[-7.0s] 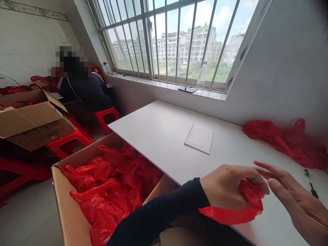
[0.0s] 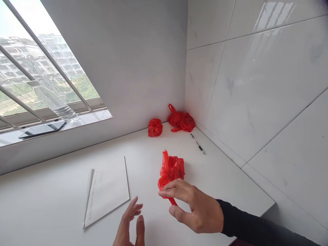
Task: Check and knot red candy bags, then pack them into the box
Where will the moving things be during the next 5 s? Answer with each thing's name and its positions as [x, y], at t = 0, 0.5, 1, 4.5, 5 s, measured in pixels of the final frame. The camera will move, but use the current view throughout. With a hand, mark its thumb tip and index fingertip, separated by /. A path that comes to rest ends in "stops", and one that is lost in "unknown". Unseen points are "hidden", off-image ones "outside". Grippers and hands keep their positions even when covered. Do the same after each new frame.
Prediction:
red plastic candy bag: [172, 172] [183, 222] [177, 223] hidden outside
right hand: [173, 203]/[161, 188] [194, 226]/[183, 209] [192, 210]/[186, 191] unknown

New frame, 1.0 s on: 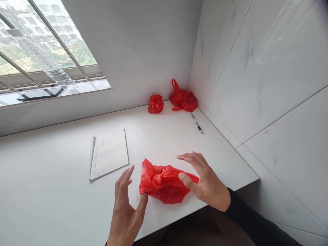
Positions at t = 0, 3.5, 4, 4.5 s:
red plastic candy bag: [167, 183] hidden [161, 217] [156, 200]

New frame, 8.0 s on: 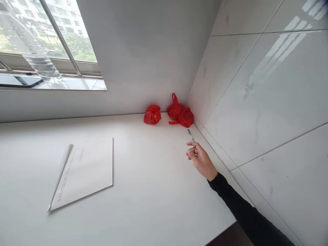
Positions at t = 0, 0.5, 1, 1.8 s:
red plastic candy bag: [152, 115] [149, 113] [145, 161] outside
right hand: [187, 150]/[185, 145] [151, 123]/[153, 119] [150, 188]/[143, 178] [178, 211]/[172, 186]

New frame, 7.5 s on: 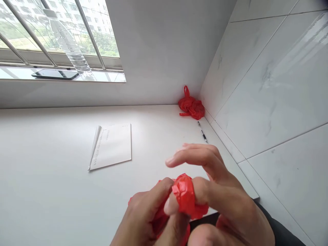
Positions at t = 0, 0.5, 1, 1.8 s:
red plastic candy bag: [177, 204] [173, 198] [159, 209] [161, 220]
right hand: [178, 225]/[172, 215] [186, 186]/[182, 183] [178, 185]/[174, 187] [158, 190]/[150, 191]

